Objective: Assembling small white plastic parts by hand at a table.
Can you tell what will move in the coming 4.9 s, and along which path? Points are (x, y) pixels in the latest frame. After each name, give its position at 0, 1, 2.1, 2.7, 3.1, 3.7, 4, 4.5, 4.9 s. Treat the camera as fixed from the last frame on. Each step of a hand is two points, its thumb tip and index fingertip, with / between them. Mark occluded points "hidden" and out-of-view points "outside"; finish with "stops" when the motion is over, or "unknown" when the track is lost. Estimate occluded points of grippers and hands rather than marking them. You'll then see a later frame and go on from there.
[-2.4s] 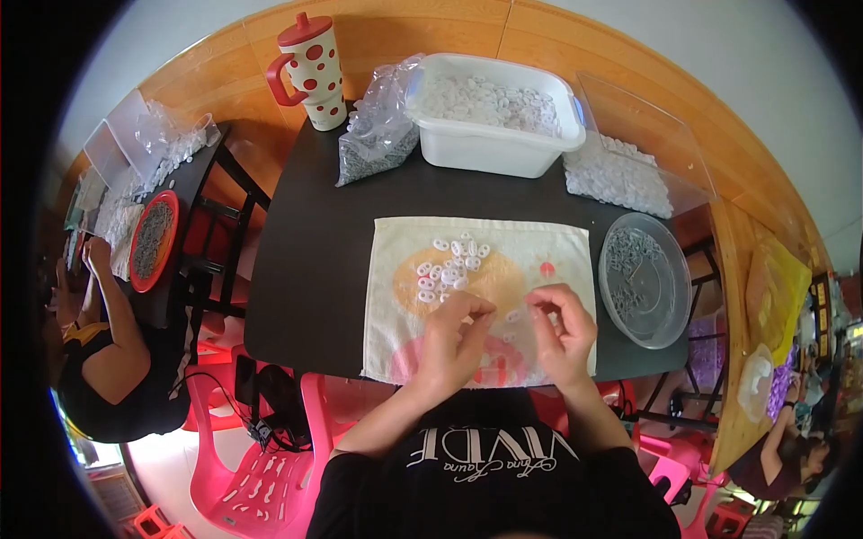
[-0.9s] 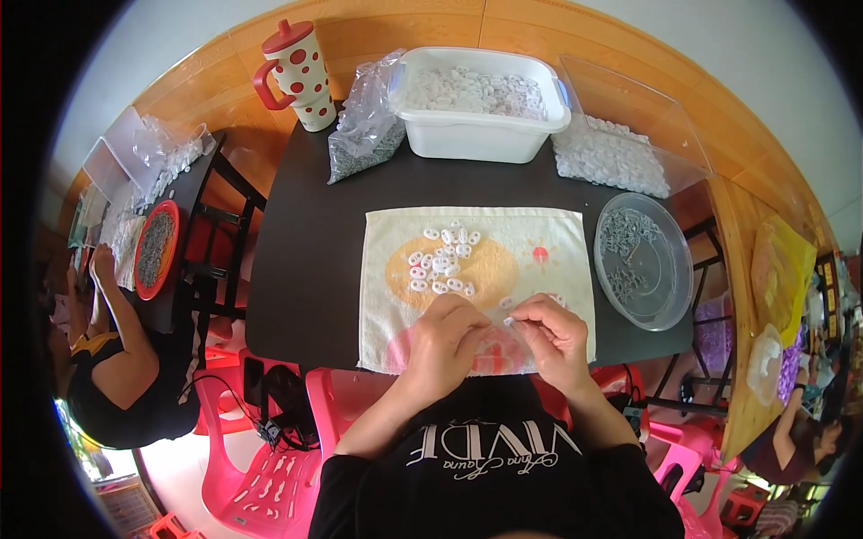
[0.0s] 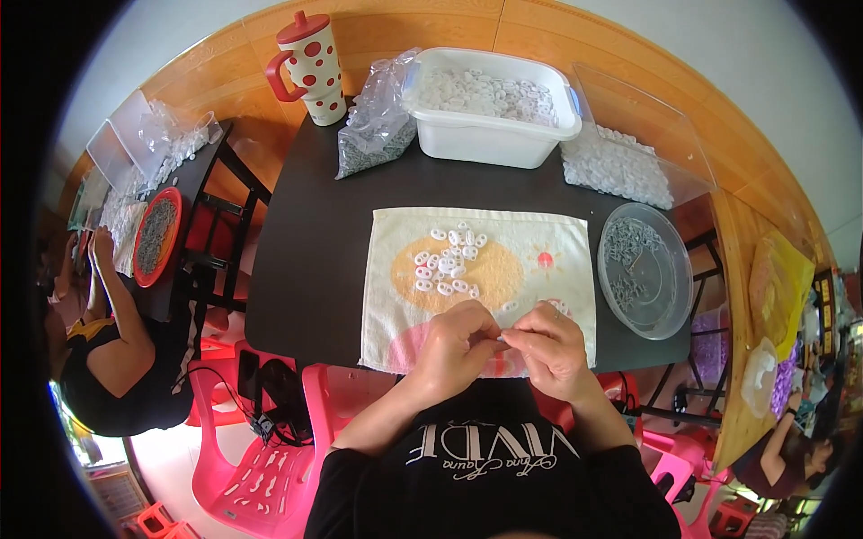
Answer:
small white plastic insert: hidden (515, 328) (533, 322) (524, 330) (520, 335) (511, 341) stops
left hand: (494, 343)/(491, 335) (505, 339)/(511, 330) (501, 330)/(502, 304) (477, 324)/(491, 306) (481, 328)/(486, 307) (489, 338)/(489, 311) (496, 341)/(492, 313) (496, 344)/(501, 315) (497, 343)/(505, 317)
right hand: (519, 339)/(506, 332) (526, 331)/(521, 325) (532, 334)/(536, 314) (524, 340)/(529, 323) (519, 343)/(524, 328) (512, 345)/(517, 330) stops

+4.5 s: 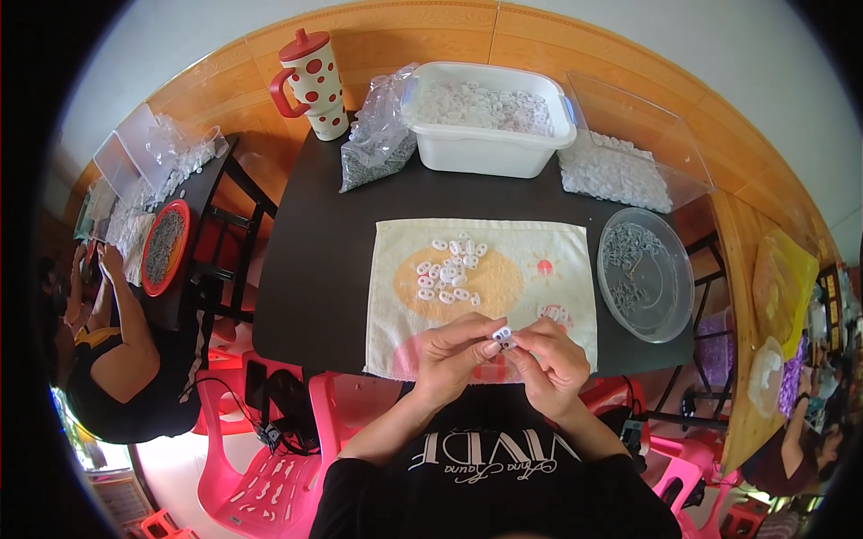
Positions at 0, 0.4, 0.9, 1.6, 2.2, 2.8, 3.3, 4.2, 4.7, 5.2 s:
white oval two-hole shell: (502, 333) (502, 334) (498, 337) (497, 339) hidden hidden hidden (475, 301) hidden hidden
left hand: (497, 350)/(501, 321) (498, 348)/(505, 322) (489, 348)/(495, 327) (488, 347)/(493, 336) (477, 357)/(492, 340) (474, 363)/(483, 353) (470, 366)/(477, 361) (475, 366)/(485, 352) (454, 319)/(459, 304) (462, 312)/(468, 301)
right hand: (508, 348)/(514, 335) (506, 350)/(515, 337) (508, 348)/(508, 330) (510, 346)/(506, 329) (515, 347)/(503, 340) (497, 370)/(498, 363) (495, 377)/(498, 368) (495, 300)/(491, 291) (506, 317)/(501, 310) (559, 312)/(560, 300)

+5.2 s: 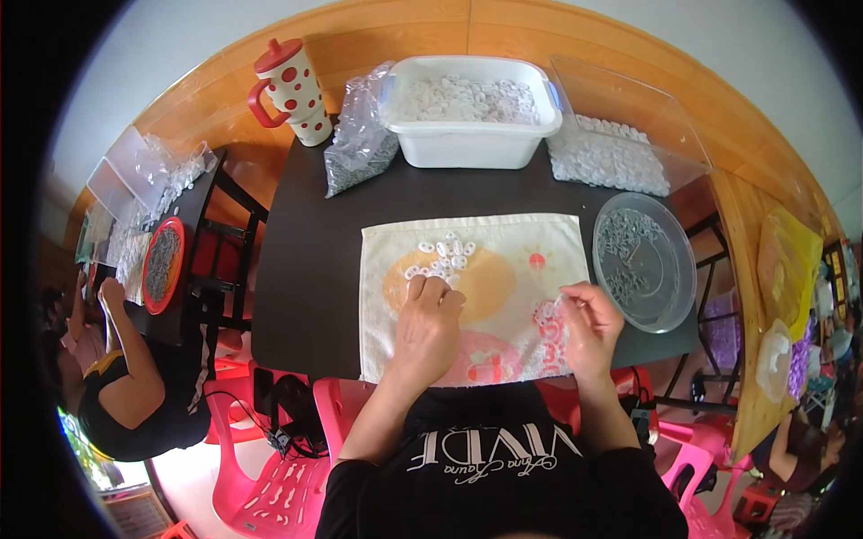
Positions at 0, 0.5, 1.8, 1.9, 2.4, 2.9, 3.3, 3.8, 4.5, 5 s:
small white plastic insert: (562, 296) (571, 314) hidden hidden (521, 323) (514, 325) (514, 331) (518, 330) (515, 323) (489, 326)
white oval two-hole shell: hidden (467, 295) (467, 295) (467, 295) (467, 295) (467, 295) (467, 295) (471, 297) (477, 300) (482, 304)
left hand: (455, 310)/(460, 298) (522, 374)/(538, 358) (510, 359)/(513, 329) (514, 359)/(516, 331) (509, 346)/(507, 314) (507, 334)/(507, 328) (507, 341)/(505, 334) (468, 307)/(471, 288) stops
right hand: (555, 305)/(555, 293) (574, 316)/(575, 306) (528, 349)/(522, 347) (529, 351)/(521, 348) (525, 325)/(526, 318) (518, 327)/(519, 323) (524, 333)/(523, 330) (525, 329)/(527, 326) (521, 325)/(523, 315) (499, 325)/(503, 322)

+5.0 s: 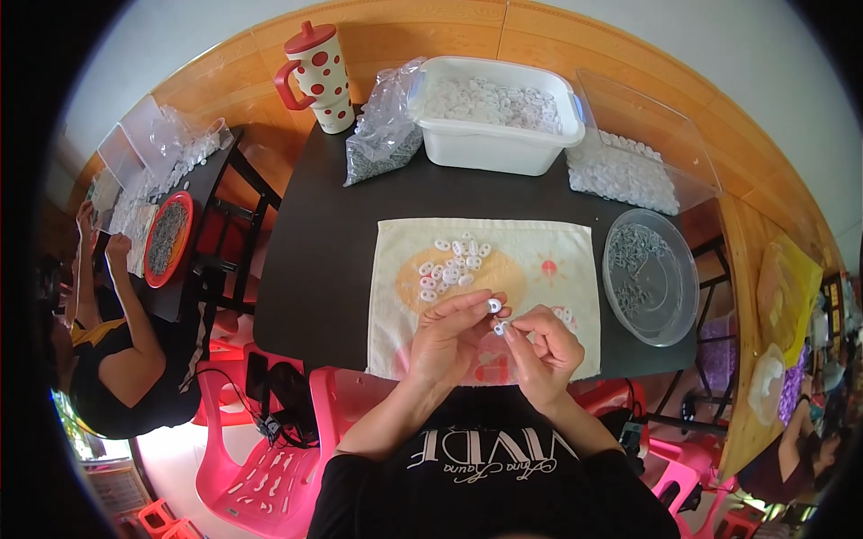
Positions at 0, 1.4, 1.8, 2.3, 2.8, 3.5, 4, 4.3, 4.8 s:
white oval two-hole shell: (494, 306) (502, 329) hidden hidden hidden hidden hidden hidden hidden
left hand: (475, 309)/(483, 291) (493, 338)/(494, 325) (483, 350)/(493, 346) (485, 361)/(491, 357) (480, 367)/(495, 350) (453, 326)/(453, 308) (455, 340)/(459, 326) (450, 341)/(447, 327) (479, 345)/(486, 332)
right hand: (509, 328)/(514, 325) (522, 332)/(522, 321) (512, 356)/(510, 354) (508, 377)/(508, 367) (510, 367)/(514, 364) (497, 292)/(488, 283) (476, 299)/(464, 293) (465, 292)/(452, 287) (523, 336)/(520, 330)

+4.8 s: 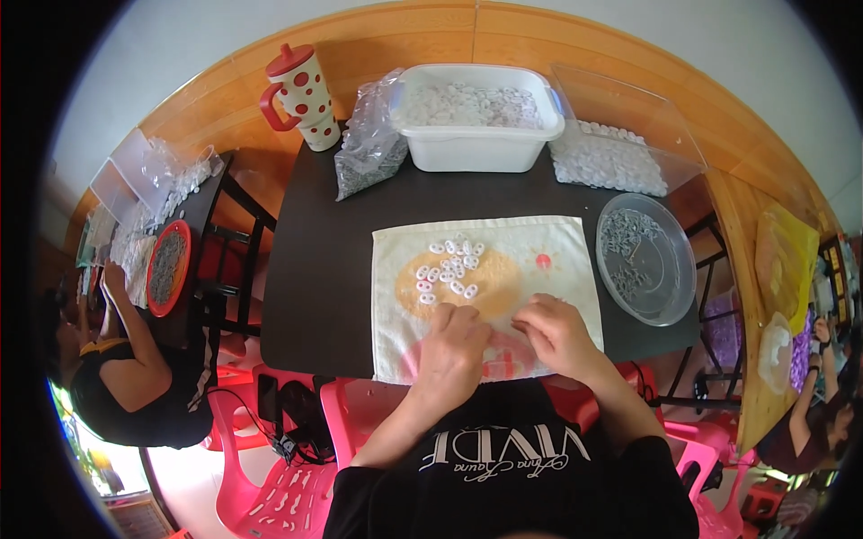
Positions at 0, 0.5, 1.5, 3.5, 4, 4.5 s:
left hand: (483, 342)/(489, 328) (473, 341)/(498, 329) (507, 348)/(516, 336) (518, 351)/(514, 308) (516, 349)/(510, 321) (518, 349)/(514, 320)
right hand: (526, 329)/(523, 322) (521, 339)/(515, 332) (614, 267)/(609, 258) (531, 333)/(527, 330) (536, 341)/(522, 334) (539, 325)/(527, 314)

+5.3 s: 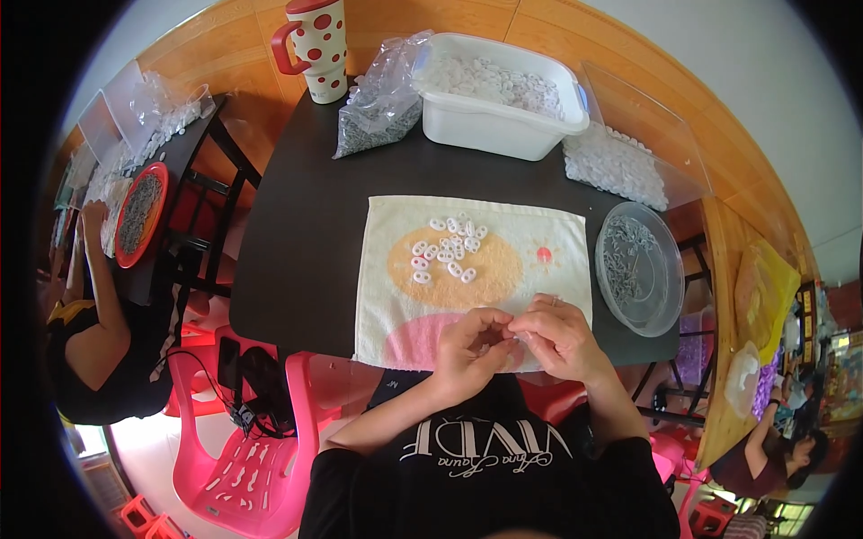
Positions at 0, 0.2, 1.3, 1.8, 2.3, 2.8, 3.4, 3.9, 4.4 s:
small white plastic insert: (514, 338) (511, 338) (472, 328) (497, 333) (500, 333) hidden hidden hidden hidden
white oval two-hole shell: (468, 275) (468, 275) (468, 275) (501, 308) (505, 318) (500, 323) (493, 335) (480, 328) (468, 321)
left hand: (510, 343)/(508, 318) (509, 344)/(507, 318) (462, 336)/(458, 306) (485, 338)/(487, 298) (494, 337)/(498, 308) (487, 334)/(495, 312) (481, 341)/(491, 327) (475, 349)/(488, 339) (463, 362)/(479, 349)
right hand: (524, 332)/(514, 330) (525, 330)/(519, 325) (521, 287)/(517, 279) (510, 308)/(502, 298) (513, 321)/(507, 311) (505, 335)/(503, 316) (509, 340)/(501, 332) (505, 360)/(504, 352) (495, 378)/(500, 368)

